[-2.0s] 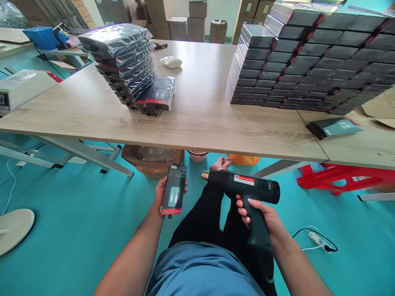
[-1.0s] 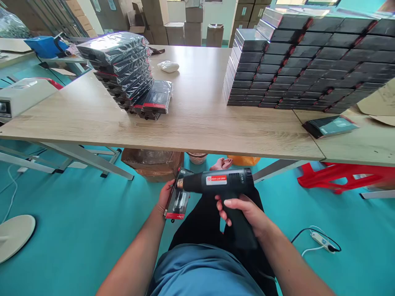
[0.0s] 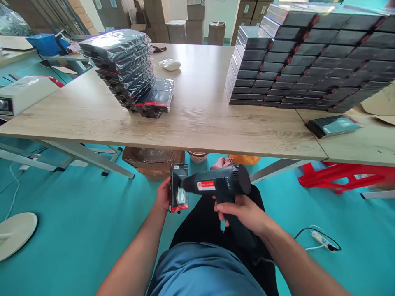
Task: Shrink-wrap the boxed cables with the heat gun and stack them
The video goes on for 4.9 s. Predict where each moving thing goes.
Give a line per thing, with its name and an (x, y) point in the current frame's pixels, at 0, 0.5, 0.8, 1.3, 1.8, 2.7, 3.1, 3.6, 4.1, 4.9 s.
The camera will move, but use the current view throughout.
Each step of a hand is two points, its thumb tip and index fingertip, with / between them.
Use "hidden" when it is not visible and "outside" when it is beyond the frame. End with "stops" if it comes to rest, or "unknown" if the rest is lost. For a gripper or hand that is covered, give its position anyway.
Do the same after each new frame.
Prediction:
black heat gun: (221, 187) (228, 176) (221, 190) (218, 201) (236, 188) (236, 201) (238, 202) (235, 203) (236, 184) (229, 182)
black and red cable box: (179, 188) (179, 189) (177, 188) (168, 183) (172, 183) (171, 179) (172, 180) (171, 179) (182, 191) (181, 182)
left hand: (172, 177)/(179, 177) (172, 178)/(181, 176) (169, 177)/(180, 174) (159, 175)/(166, 170) (164, 178)/(167, 172) (164, 180)/(165, 173) (164, 180)/(164, 175) (164, 180)/(165, 174) (175, 180)/(179, 179) (182, 187)/(184, 179)
right hand: (214, 206)/(214, 204) (212, 191)/(211, 190) (215, 210)/(217, 208) (217, 217)/(212, 211) (225, 203)/(220, 200) (233, 217)/(227, 213) (232, 218)/(226, 214) (232, 218)/(225, 213) (232, 197)/(224, 193) (223, 200)/(219, 197)

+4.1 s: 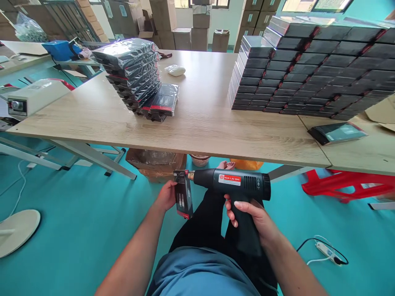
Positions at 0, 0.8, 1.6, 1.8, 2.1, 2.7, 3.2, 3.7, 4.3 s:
black heat gun: (238, 188) (231, 186) (238, 185) (237, 185) (229, 186) (224, 185) (225, 189) (212, 196) (205, 190)
black and red cable box: (183, 194) (183, 185) (185, 184) (183, 183) (183, 186) (178, 183) (178, 184) (176, 194) (173, 208)
left hand: (177, 183)/(181, 182) (184, 190)/(186, 182) (182, 188)/(184, 181) (181, 188)/(183, 181) (179, 189)/(184, 182) (177, 188)/(181, 180) (175, 189)/(179, 181) unknown
right hand: (234, 202)/(226, 198) (224, 205)/(220, 201) (235, 199)/(230, 196) (234, 199)/(229, 196) (224, 201)/(220, 198) (221, 201)/(217, 197) (221, 203)/(217, 198) (208, 219)/(208, 215) (204, 204)/(202, 201)

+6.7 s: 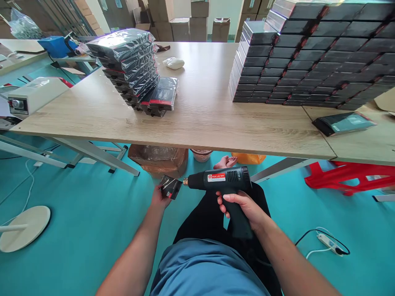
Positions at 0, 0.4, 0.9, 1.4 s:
black heat gun: (225, 184) (223, 196) (214, 195) (228, 180)
black and red cable box: hidden (169, 187) (179, 181) (181, 182)
right hand: (223, 196)/(218, 195) (223, 214)/(220, 209) (210, 213)/(212, 212) (220, 197)/(218, 194)

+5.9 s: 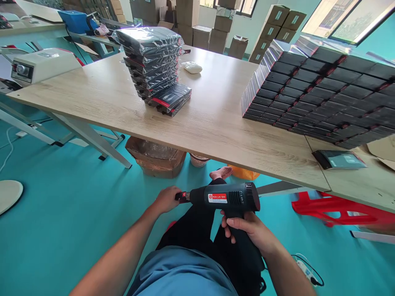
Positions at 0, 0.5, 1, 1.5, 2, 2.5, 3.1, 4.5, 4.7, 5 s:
black heat gun: (230, 202) (238, 202) (236, 216) (233, 213) (227, 221) (225, 203) (224, 193) (241, 205) (242, 204) (241, 201)
black and red cable box: (183, 197) (180, 193) (174, 190) (167, 186) (173, 187) (177, 196) (175, 199) (182, 192) (183, 194) (183, 197)
right hand: (227, 219)/(222, 215) (235, 214)/(229, 211) (241, 234)/(230, 229) (235, 229)/(225, 225) (225, 241)/(218, 233) (217, 219)/(214, 215) (218, 211)/(217, 208) (235, 215)/(228, 211) (237, 214)/(230, 209) (236, 210)/(229, 206)

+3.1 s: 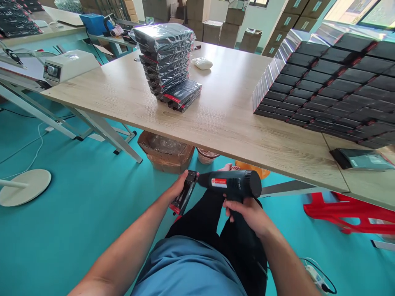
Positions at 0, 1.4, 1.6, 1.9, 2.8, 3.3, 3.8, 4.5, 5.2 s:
black heat gun: (232, 187) (250, 201) (251, 199) (250, 196) (237, 192) (237, 202) (231, 209) (223, 207) (249, 193)
black and red cable box: (184, 192) (190, 186) (191, 188) (191, 190) (190, 190) (185, 180) (186, 184) (183, 175) (187, 185)
left hand: (188, 170)/(194, 178) (186, 172)/(197, 176) (187, 174)/(199, 179) (189, 176)/(199, 180) (187, 174)/(196, 179) (179, 169)/(189, 171) (180, 171)/(188, 173) (176, 166)/(187, 167) (182, 171)/(190, 175)
right hand: (226, 204)/(225, 201) (243, 209)/(236, 205) (245, 208)/(238, 204) (245, 204)/(237, 200) (229, 212)/(225, 209) (230, 218)/(225, 213) (227, 224)/(227, 224) (216, 228)/(216, 231) (241, 202)/(234, 197)

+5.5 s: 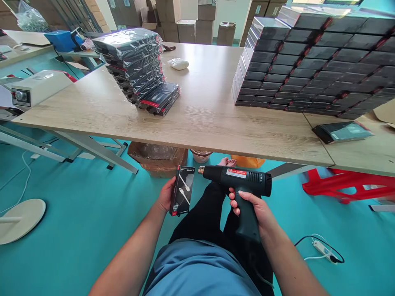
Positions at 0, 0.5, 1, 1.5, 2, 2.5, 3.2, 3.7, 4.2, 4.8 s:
black heat gun: (242, 183) (228, 180) (229, 178) (209, 202) (223, 188) (205, 207) (214, 198) (221, 191) (212, 192) (209, 198)
black and red cable box: (183, 191) (181, 193) (181, 192) (181, 191) (180, 190) (178, 186) (168, 181) (172, 181) (167, 182) (164, 185)
left hand: (177, 178)/(185, 180) (178, 179)/(185, 181) (179, 178)/(186, 182) (178, 178)/(186, 181) (176, 177)/(183, 180) (173, 175)/(183, 175) (156, 175)/(165, 170) (160, 175)/(169, 170) (160, 177)/(167, 169) (158, 177)/(165, 171)
right hand: (237, 192)/(233, 190) (223, 192)/(218, 189) (218, 194)/(216, 192) (209, 219)/(211, 220) (219, 209)/(219, 207) (210, 226)/(213, 225) (210, 217)/(210, 216) (209, 209)/(210, 209) (207, 211)/(207, 211) (203, 215)/(204, 217)

